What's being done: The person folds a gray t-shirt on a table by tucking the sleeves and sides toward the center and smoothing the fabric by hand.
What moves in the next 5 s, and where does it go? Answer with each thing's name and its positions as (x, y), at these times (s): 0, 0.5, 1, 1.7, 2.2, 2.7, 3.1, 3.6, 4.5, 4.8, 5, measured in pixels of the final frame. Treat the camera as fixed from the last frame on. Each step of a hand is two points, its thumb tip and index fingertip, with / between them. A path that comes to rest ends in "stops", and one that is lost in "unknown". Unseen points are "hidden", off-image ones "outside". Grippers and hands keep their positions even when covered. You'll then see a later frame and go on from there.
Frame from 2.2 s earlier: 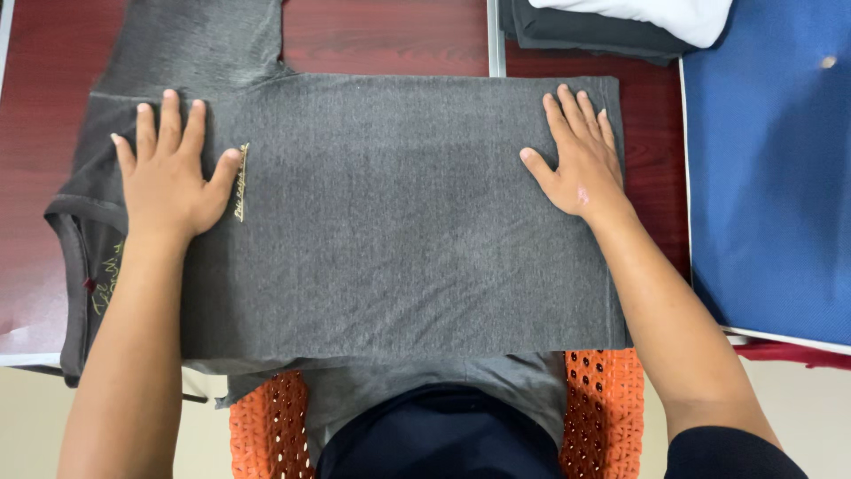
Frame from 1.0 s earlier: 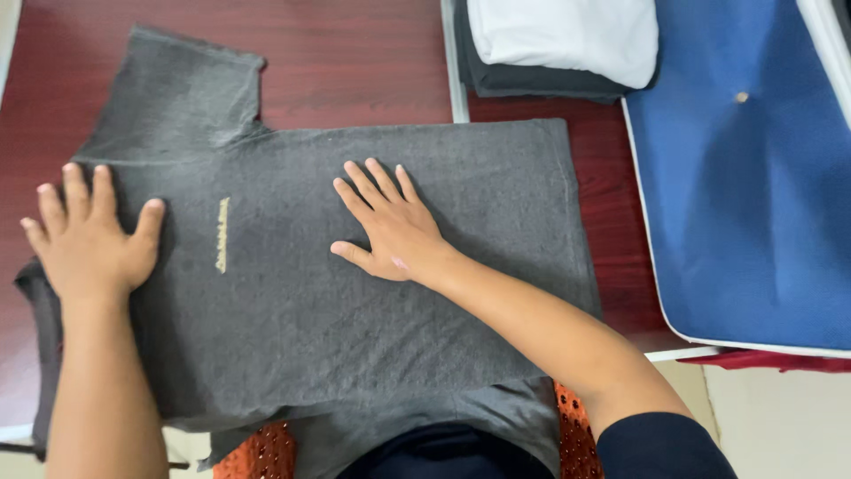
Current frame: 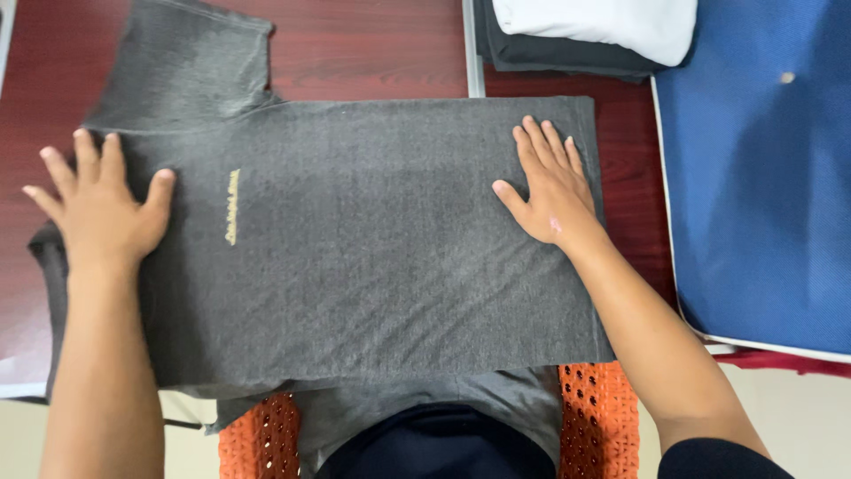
left hand: (172, 175)/(111, 131) (454, 222)/(444, 158) (312, 205)/(287, 148) (174, 181)/(117, 138) (180, 181)/(123, 139) (182, 188)/(129, 143) (180, 181)/(129, 137) (255, 189)/(217, 135) (267, 160)/(235, 101) (170, 153)/(125, 101) (170, 131)/(109, 77)
right hand: (498, 185)/(522, 128) (495, 187)/(519, 129) (493, 188)/(516, 131) (538, 159)/(575, 122) (570, 123)/(578, 113) (609, 98)/(610, 93) (609, 90)/(617, 90) (514, 142)/(522, 108) (513, 148)/(526, 91) stops

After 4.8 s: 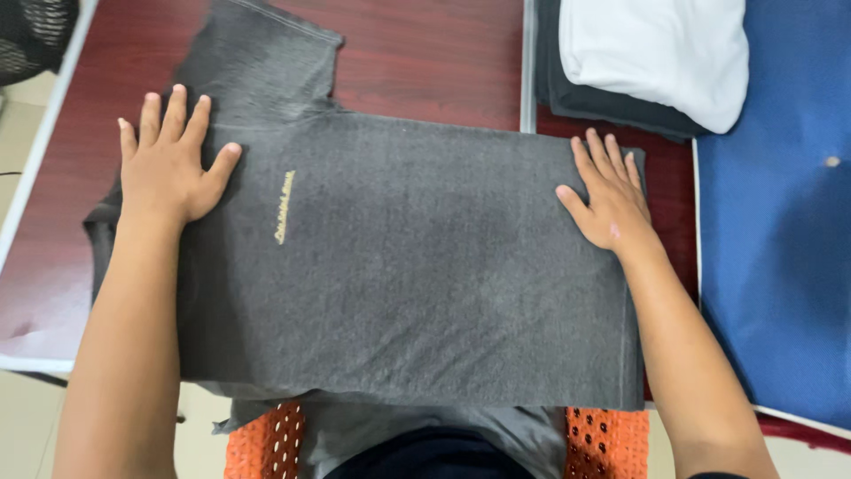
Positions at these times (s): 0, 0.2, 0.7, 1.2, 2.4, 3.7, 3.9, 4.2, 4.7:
left hand: (236, 150)/(203, 98) (239, 130)/(194, 75) (335, 81)/(312, 40) (326, 30)/outside (265, 174)/(235, 127) (243, 89)/(177, 54) stops
right hand: (560, 189)/(577, 139) (559, 191)/(576, 142) (558, 188)/(576, 138) (557, 185)/(574, 136) (568, 183)/(586, 136) (262, 42)/outside (260, 31)/(261, 9) (267, 37)/(270, 3) (287, 26)/(310, 11)

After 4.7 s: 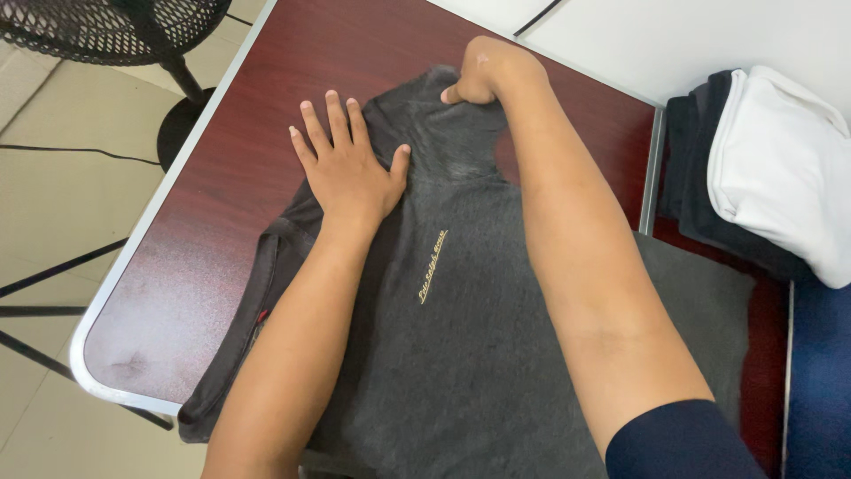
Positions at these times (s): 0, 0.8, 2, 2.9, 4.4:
gray t-shirt: (489, 339) (481, 352) (491, 370) (495, 363) (485, 412)
left hand: (403, 148)/(346, 98) (406, 160)/(402, 124) (380, 395)/(398, 395) (501, 352)/(508, 342) (377, 253)/(318, 248)
right hand: (450, 95)/(472, 83) (443, 157)/(430, 128) (500, 403)/(481, 361) (796, 343)/(784, 333) (692, 418)/(704, 381)

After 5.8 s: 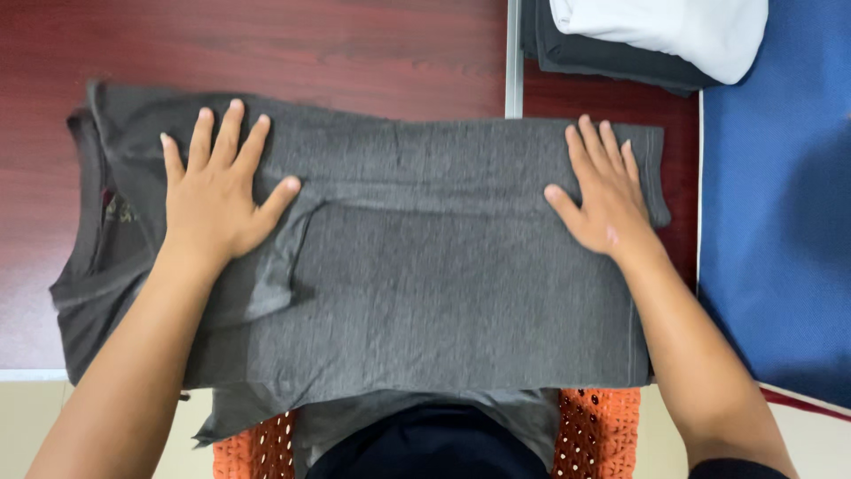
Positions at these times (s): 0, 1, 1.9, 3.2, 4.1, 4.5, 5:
gray t-shirt: (372, 250) (382, 218) (383, 223) (398, 228) (393, 216) stops
left hand: (296, 186)/(261, 121) (299, 137)/(246, 70) (525, 176)/(526, 167) (299, 219)/(295, 209) (153, 25)/(122, 46) (91, 24)/(84, 47) (90, 10)/(81, 22)
right hand: (549, 191)/(574, 129) (615, 182)/(623, 176) (664, 167)/(673, 154) (612, 183)/(616, 173) (596, 157)/(612, 106) (581, 159)/(608, 103) (583, 157)/(611, 102)

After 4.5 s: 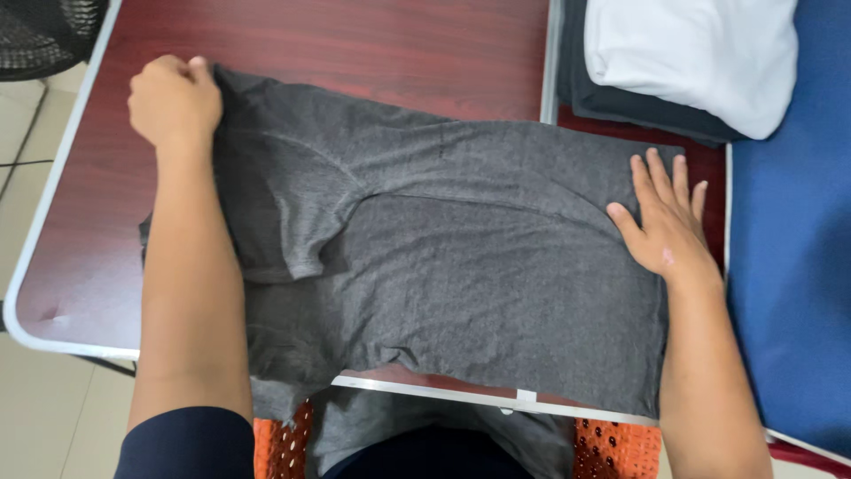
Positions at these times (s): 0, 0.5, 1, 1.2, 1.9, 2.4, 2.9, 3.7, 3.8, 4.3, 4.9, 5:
gray t-shirt: (419, 246) (420, 244) (406, 246) (408, 246) (420, 252) (416, 250) (400, 247) (398, 248) (400, 249) (406, 253) (416, 257) (417, 255)
left hand: (197, 58)/(186, 76) (197, 48)/(188, 57) (173, 56)/(148, 60) (193, 61)/(167, 61) (376, 194)/(376, 182) (369, 197)/(371, 178) (352, 181)/(343, 141) (365, 189)/(333, 122) (366, 194)/(333, 124) (358, 249)/(321, 195) (267, 266)/(282, 238) (302, 296)/(298, 257)
right hand: (610, 207)/(639, 158) (612, 205)/(642, 158) (621, 209)/(645, 164) (621, 211)/(646, 166) (604, 236)/(610, 230) (634, 222)/(640, 223) (658, 233)/(681, 245) (690, 246)/(678, 243) (689, 256)/(677, 247) (651, 238)/(680, 200) (588, 203)/(630, 160) (588, 201)/(629, 158)

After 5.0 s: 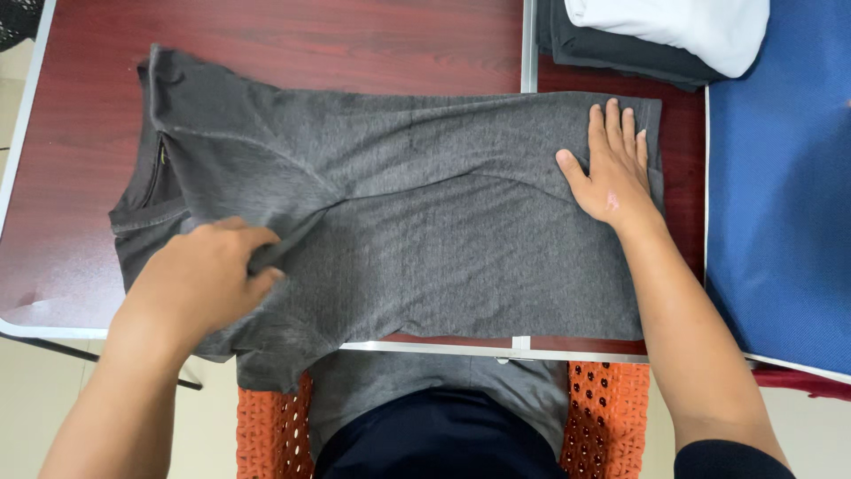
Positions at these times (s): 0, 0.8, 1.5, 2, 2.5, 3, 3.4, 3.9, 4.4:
left hand: (277, 267)/(269, 228) (251, 70)/(205, 25) (462, 134)/(468, 95) (397, 143)/(379, 80) (344, 131)/(317, 71) (341, 129)/(313, 71) (332, 123)/(318, 68) (516, 160)/(516, 105) (327, 91)/(306, 58)
right hand: (560, 153)/(598, 108) (573, 139)/(608, 96) (482, 140)/(480, 93) (550, 150)/(575, 98) (593, 139)/(619, 93) (463, 144)/(473, 87) (563, 143)/(582, 94) (570, 144)/(590, 100) (571, 146)/(589, 101)

